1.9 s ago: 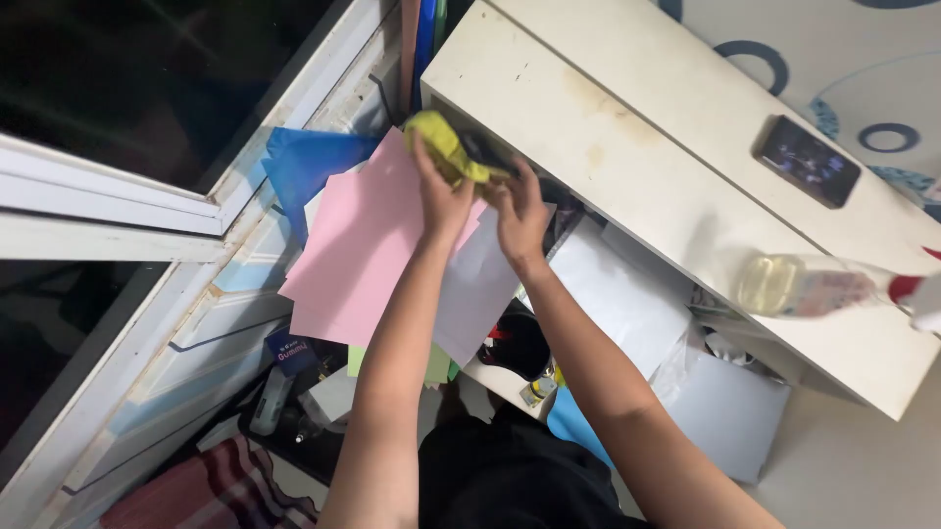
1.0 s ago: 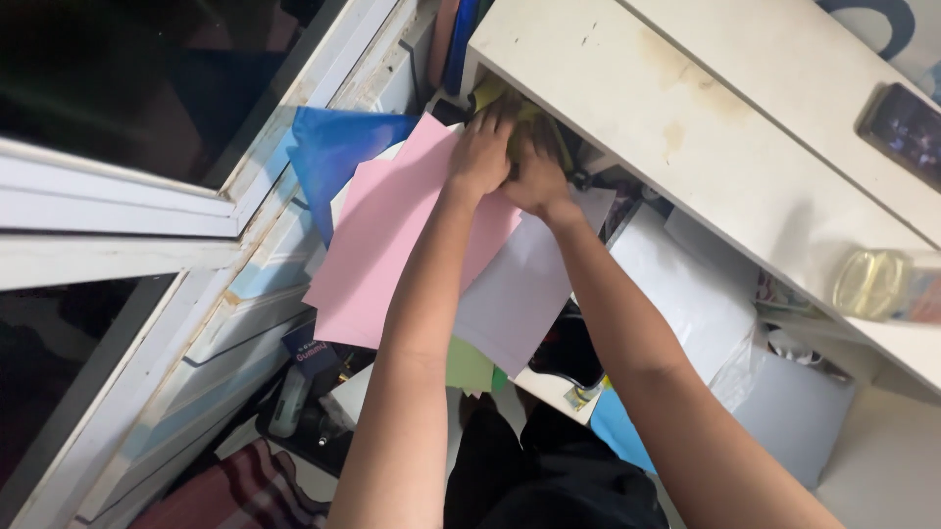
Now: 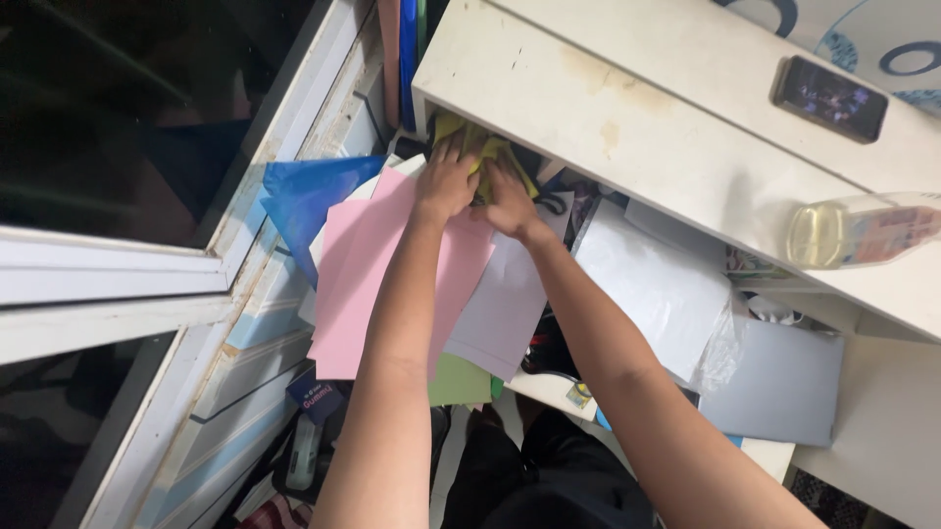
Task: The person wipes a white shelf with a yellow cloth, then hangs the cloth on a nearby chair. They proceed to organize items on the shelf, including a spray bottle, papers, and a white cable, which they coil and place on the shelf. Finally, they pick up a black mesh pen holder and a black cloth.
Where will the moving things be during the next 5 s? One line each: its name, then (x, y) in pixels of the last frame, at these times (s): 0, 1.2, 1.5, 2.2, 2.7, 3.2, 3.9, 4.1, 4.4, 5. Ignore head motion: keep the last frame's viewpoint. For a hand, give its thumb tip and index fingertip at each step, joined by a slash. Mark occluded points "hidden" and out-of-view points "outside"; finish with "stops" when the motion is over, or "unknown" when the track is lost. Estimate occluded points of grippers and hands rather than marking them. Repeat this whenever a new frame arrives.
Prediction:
yellow and grey cloth with black trim: (482, 154) (455, 133) (448, 127) (464, 144) (522, 165) (454, 124) (448, 127) (488, 154) (566, 205) (556, 131)
left hand: (483, 172)/(475, 156) (491, 151)/(480, 138) (448, 143)/(446, 130) (490, 170)/(482, 157) (522, 182)/(526, 161) (464, 145)/(462, 139) (461, 154)/(462, 148) (482, 180)/(487, 173) (565, 228)/(568, 183) (548, 166)/(552, 118)
right hand: (462, 216)/(482, 157) (468, 183)/(475, 160) (428, 176)/(442, 118) (469, 207)/(485, 173) (481, 211)/(521, 175) (450, 189)/(468, 137) (449, 170)/(459, 158) (473, 202)/(498, 160) (576, 229)/(586, 176) (543, 176)/(538, 133)

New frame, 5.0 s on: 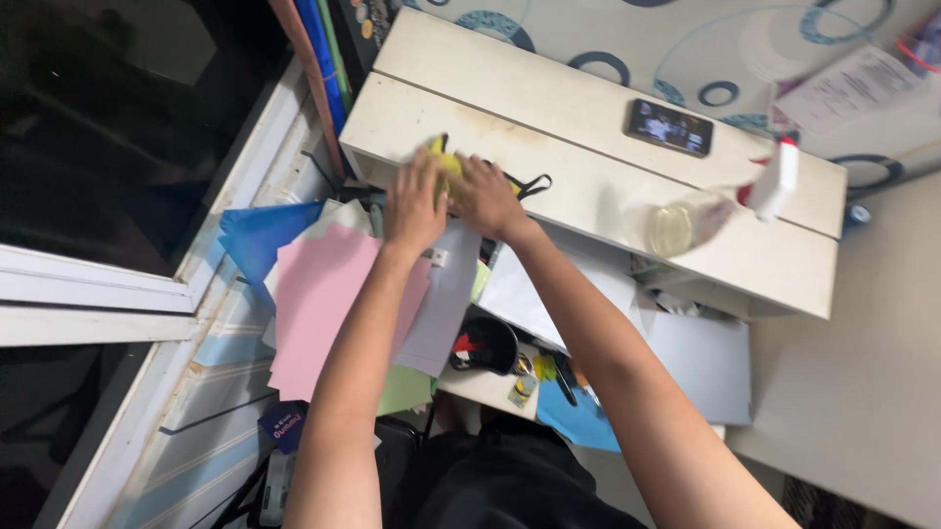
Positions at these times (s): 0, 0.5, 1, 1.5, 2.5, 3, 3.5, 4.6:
yellow and grey cloth with black trim: (450, 166) (425, 117) (428, 72) (475, 145) (502, 100) (497, 142) (634, 281) (775, 228)
left hand: (446, 193)/(440, 156) (420, 99)/(403, 76) (426, 46)/(419, 48) (483, 146)/(489, 123) (511, 87)/(522, 73) (508, 144)/(513, 136) (650, 269)/(641, 222) (782, 226)/(785, 208)
right hand: (448, 201)/(442, 170) (413, 111)/(402, 87) (433, 70)/(424, 46) (495, 157)/(490, 130) (521, 87)/(531, 64) (504, 187)/(517, 145) (636, 258)/(663, 227) (778, 222)/(782, 208)

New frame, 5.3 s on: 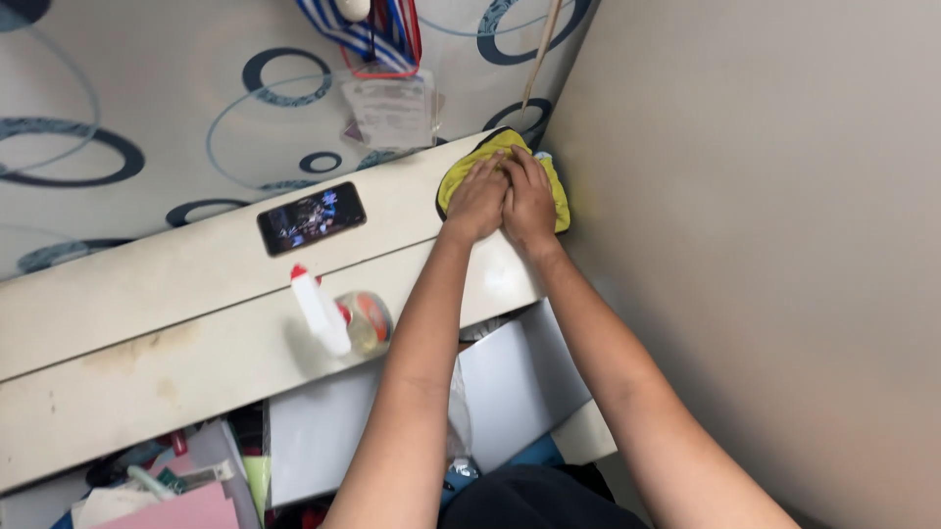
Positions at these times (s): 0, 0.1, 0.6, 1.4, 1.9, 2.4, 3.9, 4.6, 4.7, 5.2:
yellow and grey cloth with black trim: (500, 182) (499, 192) (497, 271) (492, 181) (505, 266) (479, 237) (472, 273) (450, 210) (449, 212) (469, 251)
left hand: (508, 194)/(513, 173) (515, 209)/(519, 188) (500, 287)/(499, 253) (482, 186)/(483, 150) (522, 291)/(527, 250) (439, 237)/(412, 209) (436, 268)/(410, 242) (422, 186)/(401, 162) (423, 189)/(402, 163) (474, 241)/(462, 209)
right hand: (512, 181)/(502, 164) (512, 198)/(505, 176) (490, 291)/(495, 257) (478, 178)/(486, 159) (518, 291)/(532, 256) (433, 232)/(425, 220) (426, 263)/(414, 251) (422, 173)/(406, 168) (422, 176)/(409, 170) (472, 238)/(470, 213)

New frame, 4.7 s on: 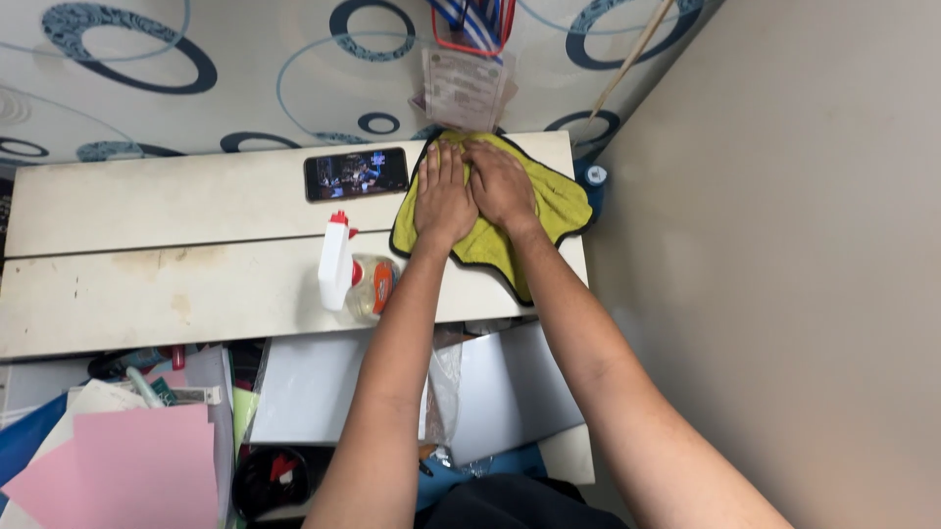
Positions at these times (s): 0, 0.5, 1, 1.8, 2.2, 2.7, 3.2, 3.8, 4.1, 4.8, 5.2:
yellow and grey cloth with black trim: (490, 209) (500, 252) (519, 314) (367, 509) outside outside outside outside outside outside outside
left hand: (471, 179)/(456, 149) (508, 244)/(503, 208) (500, 295)/(500, 288) (322, 518)/(320, 506) outside outside outside outside outside outside outside
right hand: (473, 166)/(462, 157) (507, 239)/(511, 215) (526, 311)/(522, 296) (401, 513)/(366, 480) outside outside outside outside outside outside outside

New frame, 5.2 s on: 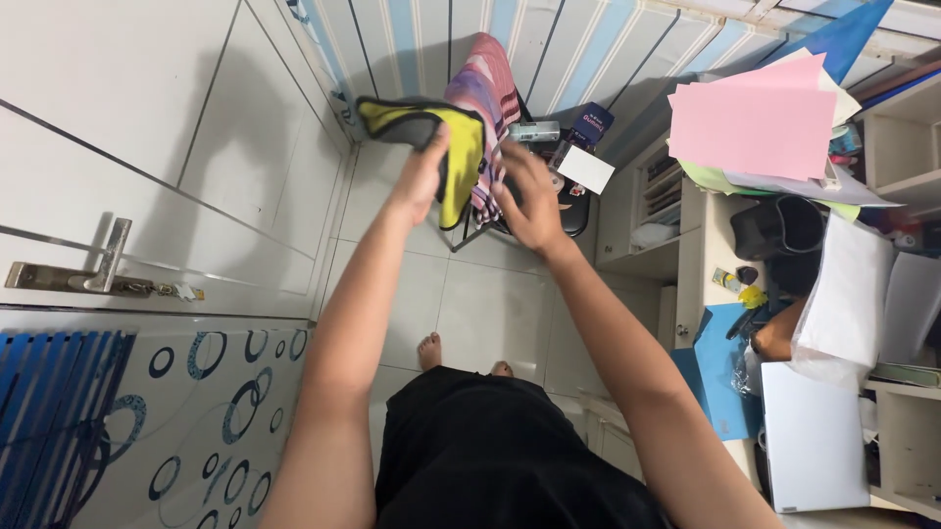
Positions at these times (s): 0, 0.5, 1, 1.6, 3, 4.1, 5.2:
yellow and grey cloth with black trim: (438, 144) (443, 139) (425, 150) (445, 149) (494, 130) (529, 167) (513, 173)
left hand: (463, 104)/(453, 127) (457, 109)/(470, 126) (406, 107)/(434, 124) (439, 104)/(460, 111) (475, 120)/(475, 104) (535, 128)/(540, 121) (685, 176)/(688, 197)
right hand: (491, 188)/(492, 159) (478, 159)/(484, 122) (444, 170)/(437, 151) (462, 137)/(454, 102) (494, 99)/(497, 77) (534, 158)/(538, 146) (613, 209)/(662, 177)

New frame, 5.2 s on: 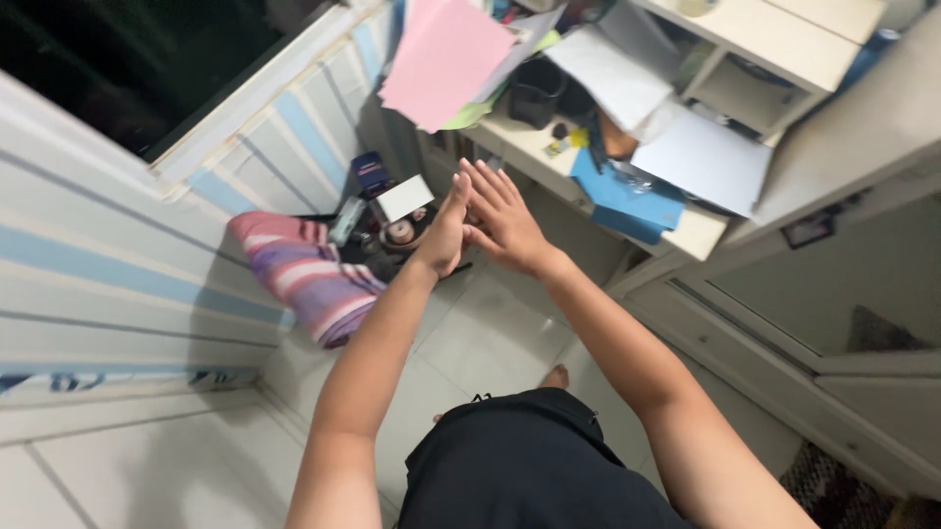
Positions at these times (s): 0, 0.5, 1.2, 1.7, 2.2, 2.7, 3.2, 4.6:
left hand: (465, 167)/(482, 164) (639, 117)/(633, 112) (557, 48)/(564, 44) (464, 13)/(475, 0) outside outside outside outside
right hand: (458, 229)/(455, 177) (662, 139)/(669, 89) (600, 78)/(604, 60) (540, 26)/(534, 6) outside outside (489, 5)/outside (442, 10)/outside

